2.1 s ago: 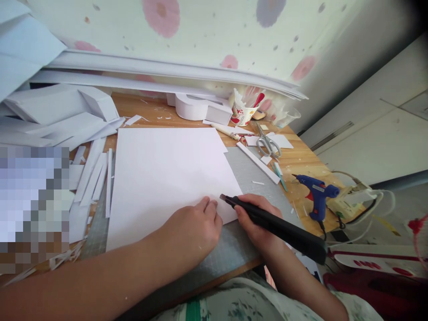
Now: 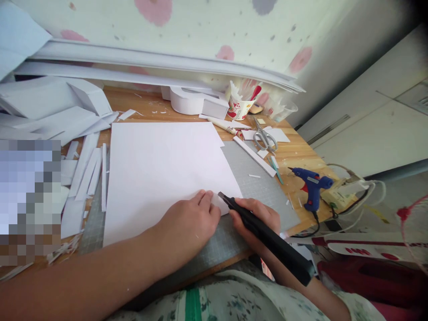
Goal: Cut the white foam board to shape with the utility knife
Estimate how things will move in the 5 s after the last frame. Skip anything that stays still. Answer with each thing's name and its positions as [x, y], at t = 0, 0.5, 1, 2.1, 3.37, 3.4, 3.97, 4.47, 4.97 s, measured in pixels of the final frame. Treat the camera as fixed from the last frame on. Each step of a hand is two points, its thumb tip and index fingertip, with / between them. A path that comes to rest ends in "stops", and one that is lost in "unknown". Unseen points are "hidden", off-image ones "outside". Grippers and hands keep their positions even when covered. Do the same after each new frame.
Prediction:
black utility knife: [267, 235] [272, 241] [276, 251] [275, 232] [264, 232] [265, 233] [283, 266] [278, 270] [280, 271]
right hand: [234, 212]/[235, 206] [237, 218]/[239, 209] [240, 224]/[242, 215] [241, 208]/[244, 202] [232, 210]/[232, 204] [233, 211]/[233, 205] [247, 235]/[247, 228] [245, 241]/[248, 234] [247, 244]/[251, 235]

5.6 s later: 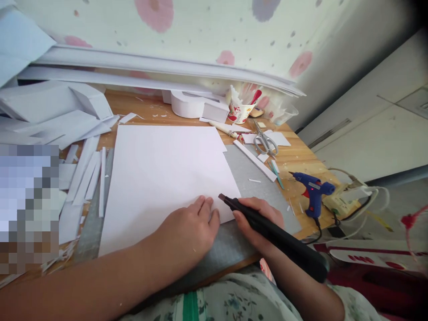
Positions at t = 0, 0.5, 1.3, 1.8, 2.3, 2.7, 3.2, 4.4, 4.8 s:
large white foam board: [168, 177] [168, 177] [168, 177] [168, 177] [168, 177] [168, 177] [166, 169] [164, 164] [119, 125]
black utility knife: [274, 233] [272, 229] [280, 263] [280, 286] [284, 249] [273, 238] [272, 222] [297, 227] [292, 232]
small white foam offcut: hidden hidden hidden hidden hidden hidden hidden [238, 200] [244, 208]
left hand: [204, 222]/[215, 211] [206, 222]/[216, 212] [200, 222]/[213, 213] [200, 222]/[213, 213] [200, 223]/[214, 213] [210, 222]/[217, 203] [208, 215]/[210, 215] [209, 198]/[222, 196] [211, 205]/[216, 182]
right hand: [238, 211]/[240, 204] [234, 210]/[235, 202] [242, 233]/[242, 223] [245, 248]/[248, 237] [256, 221]/[268, 195] [251, 211]/[253, 193] [245, 207]/[255, 185] [254, 212]/[272, 177] [256, 214]/[271, 187]

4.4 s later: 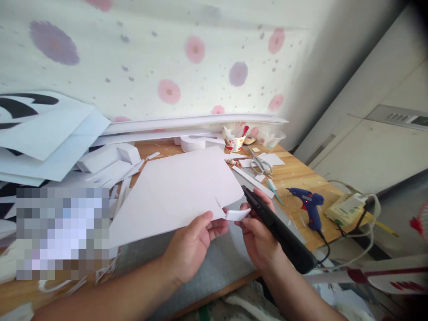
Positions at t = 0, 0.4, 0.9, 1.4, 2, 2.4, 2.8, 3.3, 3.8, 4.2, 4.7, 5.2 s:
large white foam board: [181, 192] [156, 170] [156, 154] [148, 155] [168, 150] [167, 140] [168, 149] [172, 155] [176, 159] [176, 158] [142, 140] [153, 147]
black utility knife: [278, 228] [282, 237] [271, 233] [240, 227] [245, 200] [216, 187] [212, 189] [212, 185] [211, 187] [211, 189] [225, 184] [227, 182]
small white foam offcut: [236, 215] [245, 223] [238, 216] [235, 218] stops
left hand: [212, 211]/[221, 210] [211, 212]/[213, 198] [196, 192]/[199, 203] [188, 183]/[190, 195] [184, 185]/[191, 201] [168, 172]/[174, 187] [179, 176]/[177, 196] [185, 180]/[182, 202] [189, 183]/[181, 205] [189, 184]/[180, 209] [193, 191]/[192, 209] [194, 188]/[198, 185]
right hand: [245, 220]/[257, 193] [251, 224]/[261, 202] [258, 225]/[255, 195] [232, 230]/[232, 203] [242, 203]/[238, 188] [215, 183]/[209, 177] [210, 188]/[203, 187] [208, 190]/[206, 190] [207, 190]/[206, 191] [207, 193]/[207, 196] [222, 170]/[224, 172] [220, 171]/[225, 174]

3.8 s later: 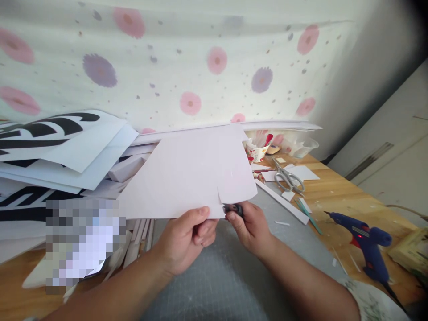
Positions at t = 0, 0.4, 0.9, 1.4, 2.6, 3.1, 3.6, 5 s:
large white foam board: [195, 171] [196, 170] [164, 151] [173, 158] [192, 224] [192, 232] stops
black utility knife: [233, 210] [234, 213] [251, 208] [253, 205] [301, 278] [313, 264] [318, 246] [281, 232]
left hand: [210, 208]/[200, 235] [210, 211]/[199, 240] [214, 215]/[212, 235] [215, 211]/[219, 208] [257, 310]/[260, 319] outside [237, 293]/[240, 244] [235, 286]/[241, 248]
right hand: [229, 214]/[228, 214] [230, 219]/[229, 221] [247, 191]/[248, 191] [245, 192]/[250, 193] [282, 241]/[283, 245] [296, 244]/[292, 219] [329, 221]/[283, 207] [250, 219]/[247, 207]

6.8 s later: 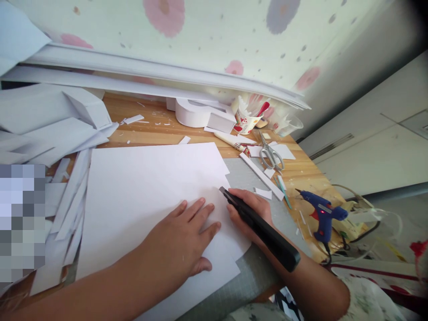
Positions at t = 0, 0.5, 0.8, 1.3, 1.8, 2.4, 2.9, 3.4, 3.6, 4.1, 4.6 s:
black utility knife: [259, 226] [262, 232] [264, 236] [270, 249] [278, 268] [287, 287] [294, 307] [300, 319] [326, 283] [300, 233] [286, 235]
right hand: [231, 208]/[229, 194] [232, 211]/[230, 197] [234, 215]/[232, 201] [236, 224]/[236, 208] [242, 236]/[240, 219] [248, 247]/[244, 230] [250, 257]/[246, 239] [248, 262]/[249, 246] [262, 251]/[261, 240] [278, 240]/[262, 224] [250, 239]/[253, 232]

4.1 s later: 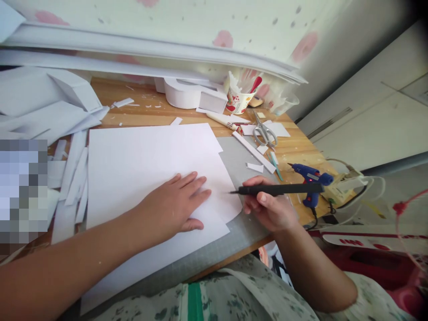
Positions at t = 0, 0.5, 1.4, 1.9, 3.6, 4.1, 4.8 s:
black utility knife: [278, 189] [269, 195] [269, 192] [271, 189] [272, 189] [273, 192] [270, 183]
left hand: [198, 223]/[208, 194] [200, 224]/[208, 195] [202, 225]/[209, 197] [202, 225]/[214, 202] stops
right hand: [257, 195]/[247, 187] [236, 201]/[240, 197] [235, 201]/[239, 198] [238, 196]/[241, 196] [239, 192]/[243, 196] [237, 196]/[241, 197] [235, 191]/[242, 193]

